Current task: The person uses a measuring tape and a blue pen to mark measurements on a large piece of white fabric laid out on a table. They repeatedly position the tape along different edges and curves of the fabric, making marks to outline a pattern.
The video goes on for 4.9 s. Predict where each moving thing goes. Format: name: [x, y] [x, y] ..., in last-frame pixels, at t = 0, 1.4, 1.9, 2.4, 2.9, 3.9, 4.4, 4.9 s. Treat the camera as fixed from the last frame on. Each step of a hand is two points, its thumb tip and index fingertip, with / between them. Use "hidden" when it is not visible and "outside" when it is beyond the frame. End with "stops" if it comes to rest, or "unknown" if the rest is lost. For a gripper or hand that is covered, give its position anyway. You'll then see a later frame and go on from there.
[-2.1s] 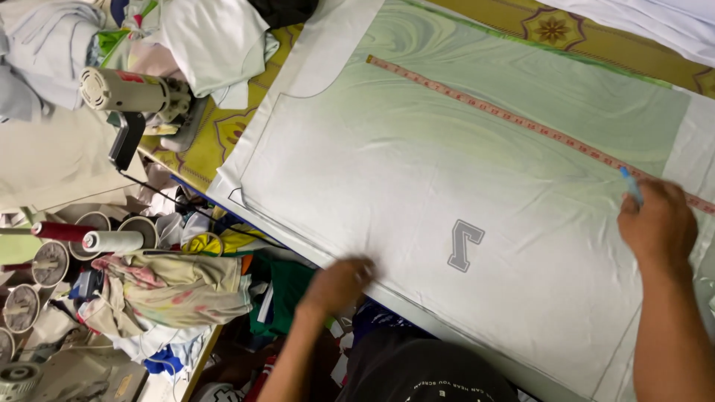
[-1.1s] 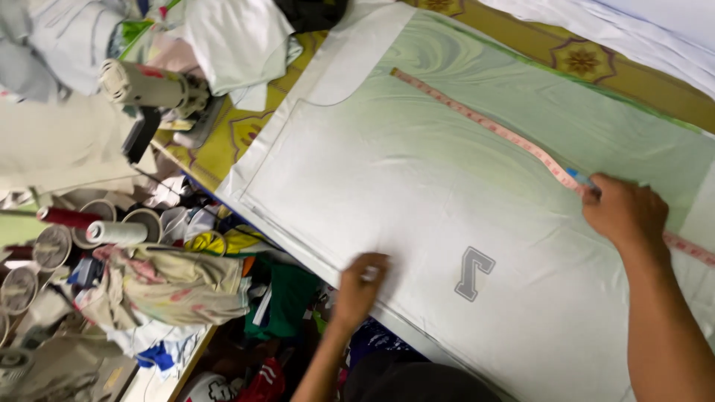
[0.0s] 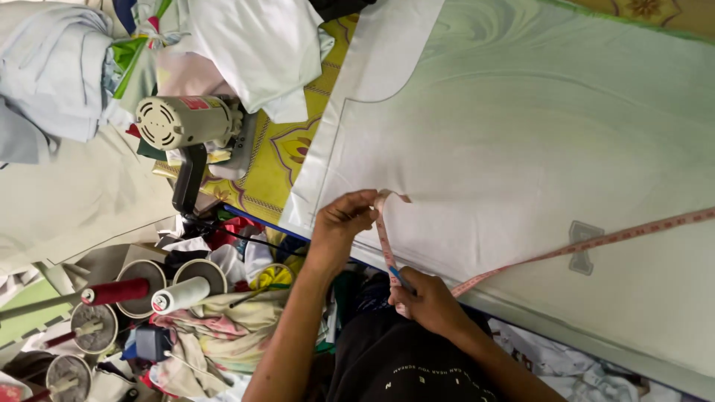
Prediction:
pink measuring tape: [480, 278] [505, 256] [509, 258] [508, 258] [509, 255] [515, 259] [532, 263] [529, 263]
blue pen: [402, 280] [376, 264] [377, 250] [388, 248] [432, 268] [391, 273] stops
left hand: [378, 214]/[377, 195] [359, 228]/[363, 227] [358, 240]/[358, 238] [360, 238]/[357, 237] [363, 241]/[360, 240] stops
right hand: [393, 289]/[396, 296] [387, 270]/[383, 259] [388, 258]/[385, 252] [385, 248]/[386, 247] [427, 254]/[408, 256] [378, 264]/[377, 255] [378, 258]/[379, 252] [381, 256]/[378, 248]

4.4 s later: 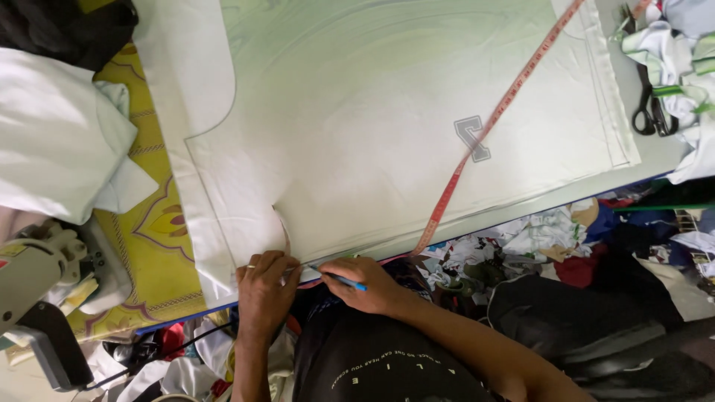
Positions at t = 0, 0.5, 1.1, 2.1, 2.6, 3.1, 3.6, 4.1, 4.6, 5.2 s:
pink measuring tape: [445, 198] [444, 199] [448, 194] [443, 199] [442, 199] [441, 198] [436, 209] [436, 205] stops
blue pen: [340, 278] [340, 278] [346, 278] [327, 264] [330, 257] [317, 250] [318, 254] [320, 257] [320, 256] [289, 237]
left hand: [299, 270]/[297, 265] [301, 268]/[298, 266] [301, 268]/[297, 266] [288, 261]/[261, 222] [285, 259]/[258, 218] [285, 258]/[257, 219] [248, 231]/[228, 204] [256, 234]/[223, 208] [266, 243]/[224, 206] [268, 247]/[226, 207]
right hand: [322, 278]/[320, 272] [324, 274]/[316, 269] [330, 273]/[325, 270] [308, 279]/[313, 266] [313, 269]/[316, 258] [304, 267]/[302, 250] [304, 270]/[303, 253] [303, 273]/[306, 254] [305, 268]/[305, 251] [272, 237]/[267, 232]

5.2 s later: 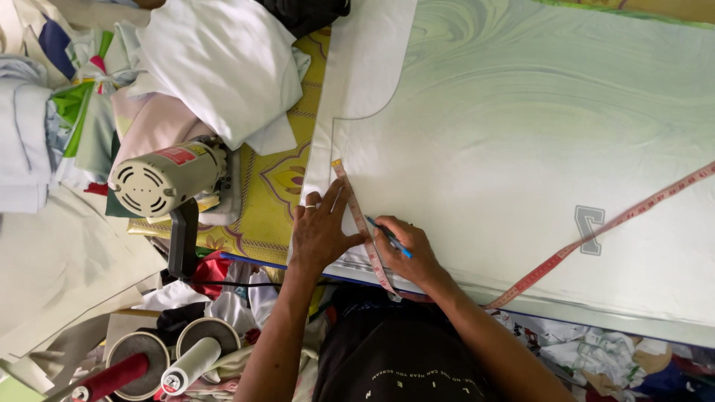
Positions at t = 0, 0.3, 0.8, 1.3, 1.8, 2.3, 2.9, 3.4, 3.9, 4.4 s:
pink measuring tape: [541, 271] [541, 266] [544, 263] [545, 250] [544, 248] [543, 249] [543, 251] [543, 252] [548, 250] [554, 245]
blue pen: [390, 238] [387, 240] [384, 187] [370, 166] [370, 162] [381, 167] [367, 171] [387, 169] [412, 156] [426, 141]
left hand: [367, 238]/[347, 188] [365, 239]/[346, 187] [368, 240]/[344, 181] [370, 240]/[345, 178] [370, 237]/[345, 174] [367, 206]/[345, 174] [359, 205]/[340, 168] stops
right hand: [376, 231]/[374, 225] [374, 230]/[370, 227] [370, 185]/[363, 176] [354, 167]/[351, 162] [355, 161]/[350, 156] [365, 162]/[362, 158] [355, 168]/[351, 162] [378, 166]/[374, 160] [402, 154]/[399, 153] [415, 140]/[410, 138]

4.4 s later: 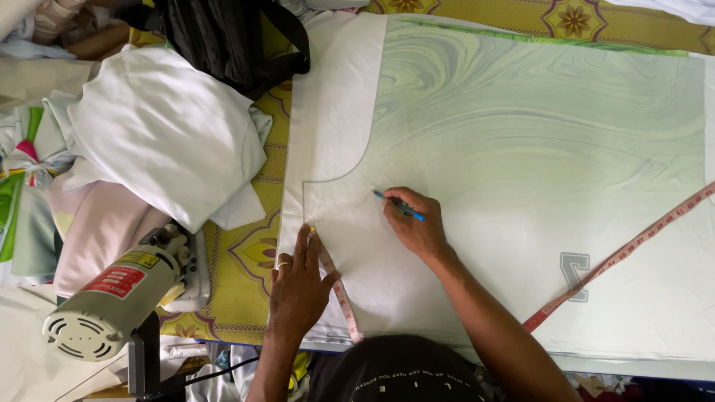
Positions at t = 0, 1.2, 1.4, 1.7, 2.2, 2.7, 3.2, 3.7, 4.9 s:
pink measuring tape: [541, 316] [575, 282] [577, 278] [589, 266] [596, 259] [597, 256] [599, 253] [557, 298] [561, 274]
blue pen: [400, 205] [419, 119] [421, 105] [423, 96] [431, 56] [430, 34] [432, 20] [467, 166] [603, 230]
left hand: [336, 276]/[313, 235] [336, 274]/[311, 234] [335, 273]/[310, 233] [335, 272]/[309, 232] [335, 279]/[308, 236] [336, 277]/[307, 236] [335, 279]/[307, 236] [331, 274]/[333, 252] [351, 372]/[351, 363]
right hand: [389, 205]/[384, 202] [409, 121]/[403, 118] [411, 104]/[405, 102] [412, 98]/[406, 95] [413, 61]/[414, 65] [415, 42]/[411, 44] [413, 25]/[413, 23] [447, 168]/[440, 174] [593, 235]/[597, 230]

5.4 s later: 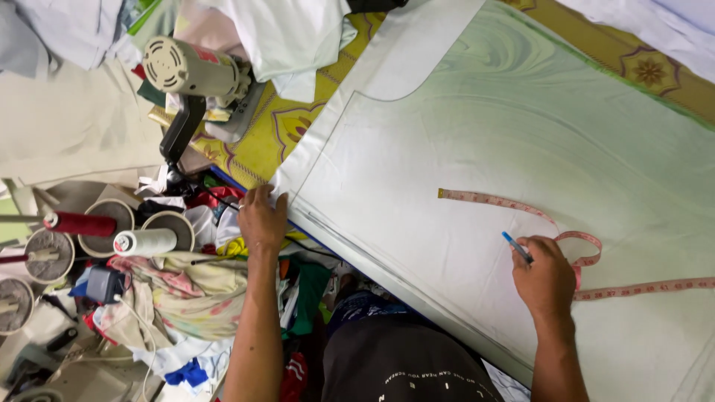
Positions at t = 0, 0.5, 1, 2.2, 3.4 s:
pink measuring tape: [585, 259] [579, 273] stops
blue pen: [518, 248] [501, 260] [492, 194] [351, 140] [344, 135]
left hand: [284, 195]/[271, 189] [298, 202]/[298, 192] [335, 196]/[336, 193] [329, 139]/[334, 120] [328, 138]/[333, 117]
right hand: [515, 254]/[518, 245] [499, 264]/[496, 260] [499, 205]/[495, 191] [342, 135]/[342, 128] [338, 127]/[335, 121]

